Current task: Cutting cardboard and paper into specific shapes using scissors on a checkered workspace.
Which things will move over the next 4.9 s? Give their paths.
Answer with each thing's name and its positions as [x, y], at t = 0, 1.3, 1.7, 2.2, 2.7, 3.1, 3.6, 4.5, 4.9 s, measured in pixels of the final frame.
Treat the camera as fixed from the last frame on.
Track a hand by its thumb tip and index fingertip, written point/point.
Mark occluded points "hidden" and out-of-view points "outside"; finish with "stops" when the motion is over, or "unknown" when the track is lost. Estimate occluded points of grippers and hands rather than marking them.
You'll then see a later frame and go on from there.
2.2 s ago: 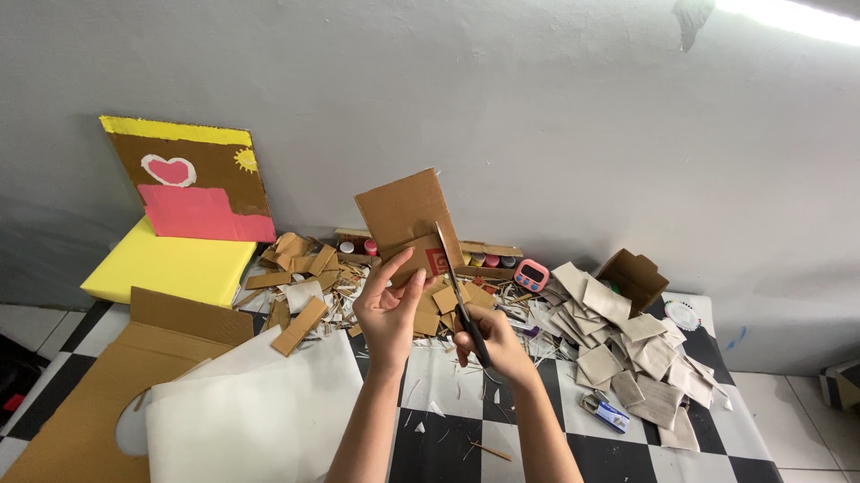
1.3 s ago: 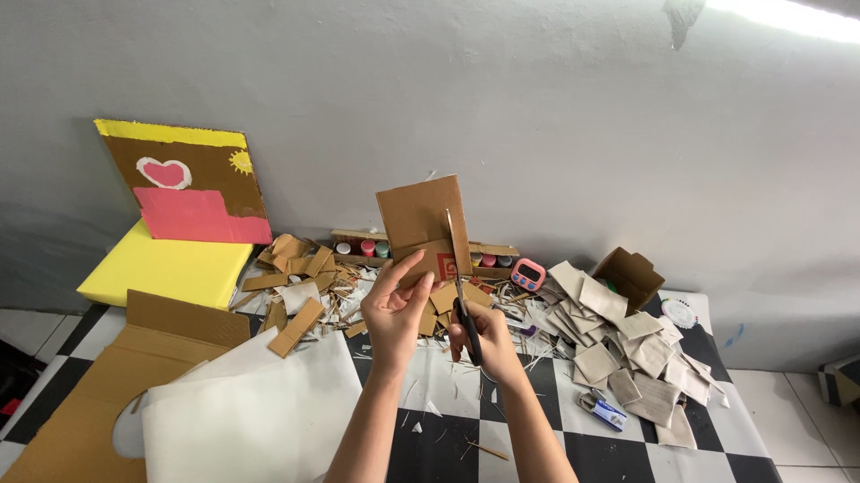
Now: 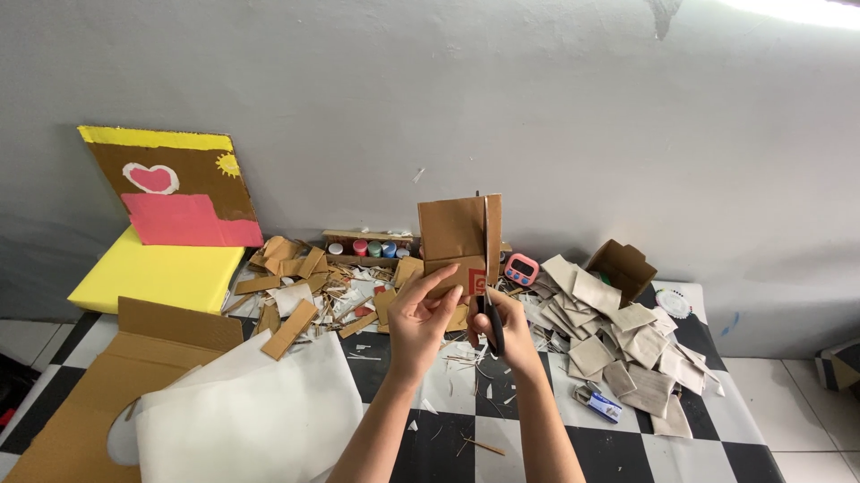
black-handled scissors: [488, 291] [497, 274] [530, 276] [546, 283] [530, 274] [525, 323] [495, 327] [488, 314] [478, 309]
cardboard piece with red logo: [460, 272] [464, 277] [465, 284] [476, 279] [434, 265] [424, 268] [440, 272] [431, 267] [421, 267]
left hand: [459, 292]/[454, 265] [467, 295]/[462, 268] [458, 304]/[461, 282] [469, 299]/[445, 282] [444, 290]/[433, 271] [426, 290]/[414, 267] [442, 298]/[435, 271] [439, 295]/[431, 269] [429, 289]/[420, 265]
right hand: [469, 316]/[470, 318] [470, 301]/[476, 314] [482, 298]/[489, 292] [488, 291]/[502, 298] [487, 314]/[488, 302] [505, 351]/[502, 330] [487, 367]/[489, 356] [480, 353]/[490, 357] [474, 348]/[490, 355]

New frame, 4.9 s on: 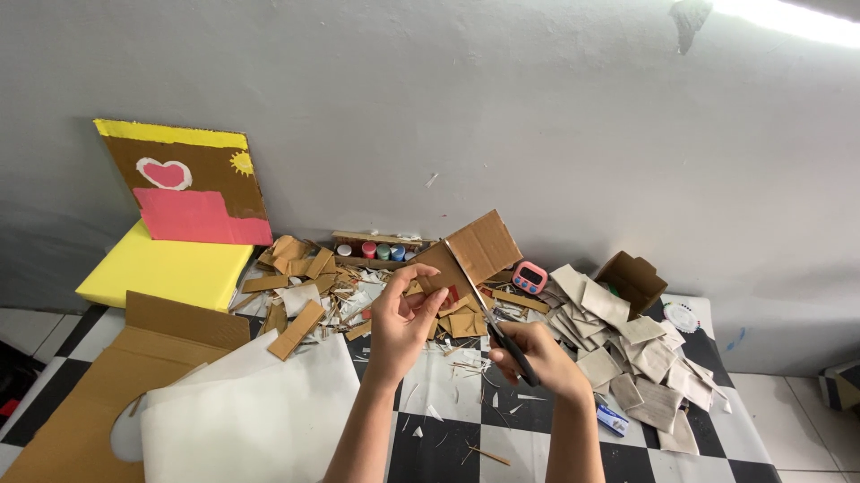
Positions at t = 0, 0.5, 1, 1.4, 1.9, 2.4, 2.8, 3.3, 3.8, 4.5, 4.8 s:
black-handled scissors: [489, 317] [492, 315] [486, 312] [486, 309] [500, 290] [531, 292] [538, 287] [567, 290] stops
cardboard piece with red logo: [434, 272] [443, 275] [436, 273] [448, 277] [458, 284] [473, 321] [478, 307] [489, 300] stops
left hand: [441, 296]/[434, 271] [447, 299]/[441, 275] [441, 294]/[434, 268] [452, 300]/[447, 277] [453, 303]/[442, 279] [461, 338]/[466, 290] [461, 309]/[447, 272] [469, 303]/[459, 285] [465, 305]/[456, 292] [464, 305]/[455, 293] [491, 318]/[472, 279]
right hand: [484, 357]/[500, 364] [485, 353]/[497, 358] [477, 348]/[491, 359] [476, 344]/[485, 352] [473, 315]/[479, 330] [488, 316]/[497, 301] [494, 314]/[502, 308] [506, 308]/[515, 306] [506, 311]/[514, 307] stops

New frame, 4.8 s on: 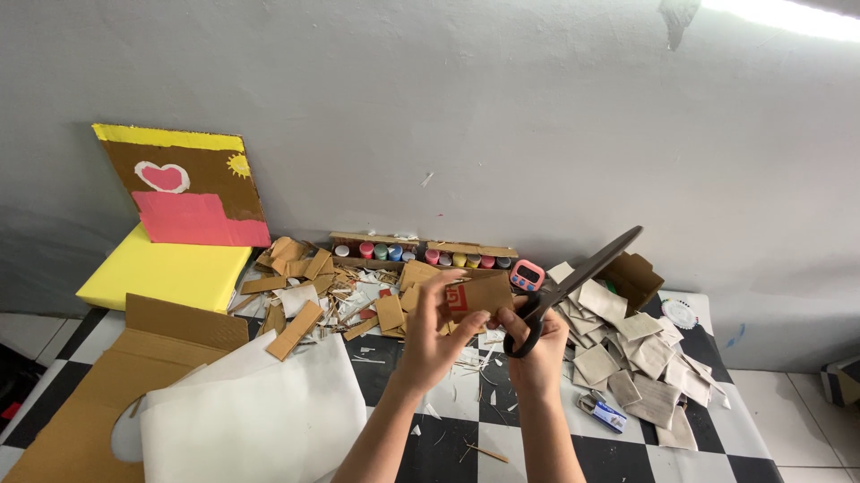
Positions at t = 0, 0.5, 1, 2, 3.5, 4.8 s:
black-handled scissors: [562, 291] [519, 288] [465, 321] [468, 318] [548, 291] [555, 300]
cardboard piece with red logo: [478, 295] [453, 291] [411, 278] [421, 280] [462, 311] [486, 334]
left hand: [484, 315]/[464, 276] [454, 303]/[448, 276] [410, 289]/[401, 262] [422, 291]/[412, 261] [464, 322]/[455, 276] [477, 345]/[476, 322]
right hand: [495, 310]/[504, 307] [485, 328]/[486, 315] [450, 363]/[461, 347] [467, 360]/[465, 357] [496, 323]/[505, 312] [499, 320]/[517, 316]

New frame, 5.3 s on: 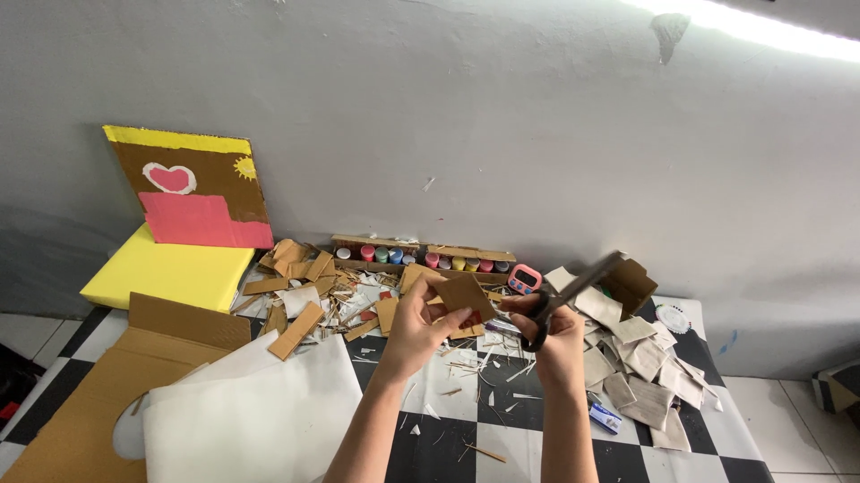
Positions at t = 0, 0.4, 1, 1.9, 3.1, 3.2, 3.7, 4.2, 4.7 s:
black-handled scissors: [562, 298] [549, 295] [534, 343] [528, 346] [529, 346] [529, 345] [528, 346] [516, 340] [504, 335]
cardboard piece with red logo: [464, 298] [469, 305] [463, 309] [461, 310] [463, 313] [463, 314] [465, 315] [457, 311] [453, 310]
left hand: [470, 315]/[457, 289] [477, 322]/[458, 292] [467, 324]/[464, 296] [466, 330]/[463, 297] [471, 334]/[469, 301] [470, 333]/[470, 298] [472, 335]/[473, 302] [462, 325]/[462, 293] [457, 327]/[457, 293]
right hand: [505, 316]/[514, 305] [491, 313]/[507, 306] [528, 385]/[536, 357] [529, 393]/[550, 369] [534, 395]/[537, 373] [533, 391]/[541, 374] [539, 402]/[543, 376] [512, 382]/[539, 372] [502, 378]/[524, 367]

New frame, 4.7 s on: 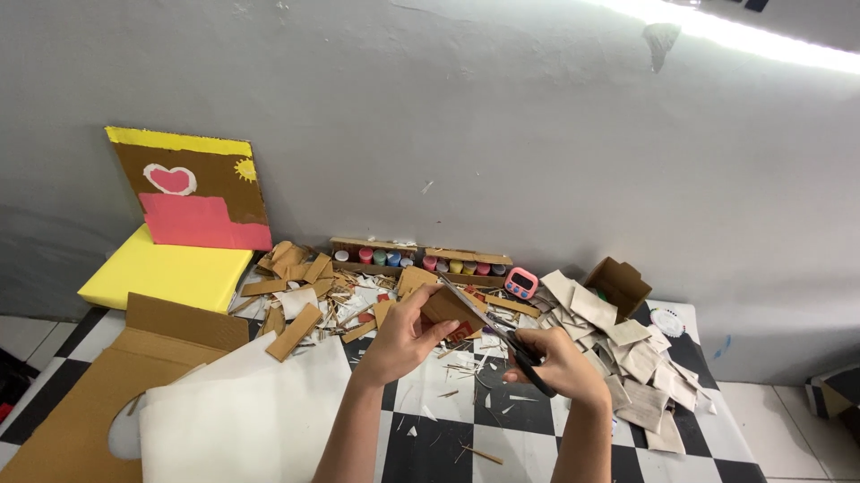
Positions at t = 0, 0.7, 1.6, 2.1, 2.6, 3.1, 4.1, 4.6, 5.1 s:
black-handled scissors: [503, 335] [551, 283] [498, 283] [509, 277] [536, 274] [611, 282] [577, 287] [549, 304] [577, 286]
cardboard piece with red logo: [453, 310] [358, 275] [470, 312] [480, 297] stops
plain creased cardboard square: [415, 279] [415, 279] [415, 279] [417, 284] [478, 295] [544, 280] [512, 286] [493, 294] [493, 298]
small plain cardboard rectangle: hidden [423, 341] [423, 341] [423, 341] [423, 341] [427, 331] [483, 292] [474, 296] [472, 302]
left hand: [457, 326]/[456, 293] [368, 284]/[353, 258] [472, 330]/[464, 307] [433, 282]/[431, 271] [467, 297]/[455, 286] [426, 353]/[416, 320] [493, 311]/[490, 287] [482, 297]/[484, 290] [479, 301]/[481, 291]
right hand: [500, 378]/[522, 368] [527, 305]/[527, 309] [480, 320]/[493, 313] [483, 298]/[492, 306] [493, 290]/[503, 291] [561, 288]/[572, 291] [530, 290]/[545, 298] [508, 300]/[526, 303] [518, 301]/[528, 305]

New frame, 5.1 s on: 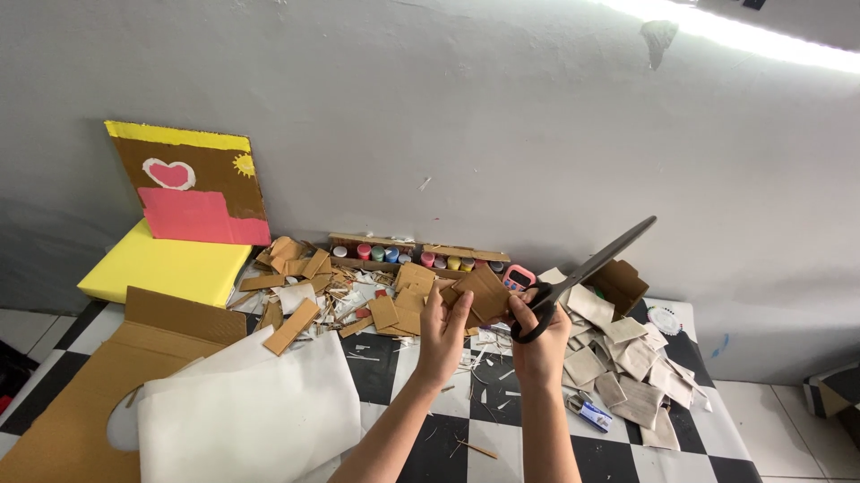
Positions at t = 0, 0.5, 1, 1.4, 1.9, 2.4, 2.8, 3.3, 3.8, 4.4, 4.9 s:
black-handled scissors: [570, 282] [566, 294] [588, 309] [545, 307] [571, 284] [484, 310] [463, 318] [464, 318] [463, 315] [460, 314] [451, 313]
plain creased cardboard square: [485, 293] [479, 304] [485, 324] [487, 342] [484, 317] [436, 266] [429, 263] [432, 264] [428, 262] [429, 262] [418, 260]
small plain cardboard rectangle: [464, 297] [472, 308] [483, 325] [484, 342] [479, 320] [421, 269] [415, 266] [418, 267] [414, 265] [414, 266] [404, 264]
left hand: [472, 296]/[474, 286] [466, 296]/[473, 271] [465, 323]/[470, 299] [473, 349]/[478, 318] [469, 329]/[481, 306] [432, 286]/[409, 261] [432, 286]/[407, 266] [434, 284]/[408, 266] [428, 284]/[404, 265] [430, 286]/[405, 264] [424, 283]/[396, 262]
right hand: [511, 296]/[521, 300] [501, 306]/[521, 305] [517, 321]/[531, 320] [492, 325]/[512, 319] [518, 297]/[530, 299] [462, 363]/[465, 311] [454, 375]/[447, 336] [456, 367]/[452, 347] [455, 354]/[461, 348] [453, 357]/[459, 350] [441, 350]/[449, 352]

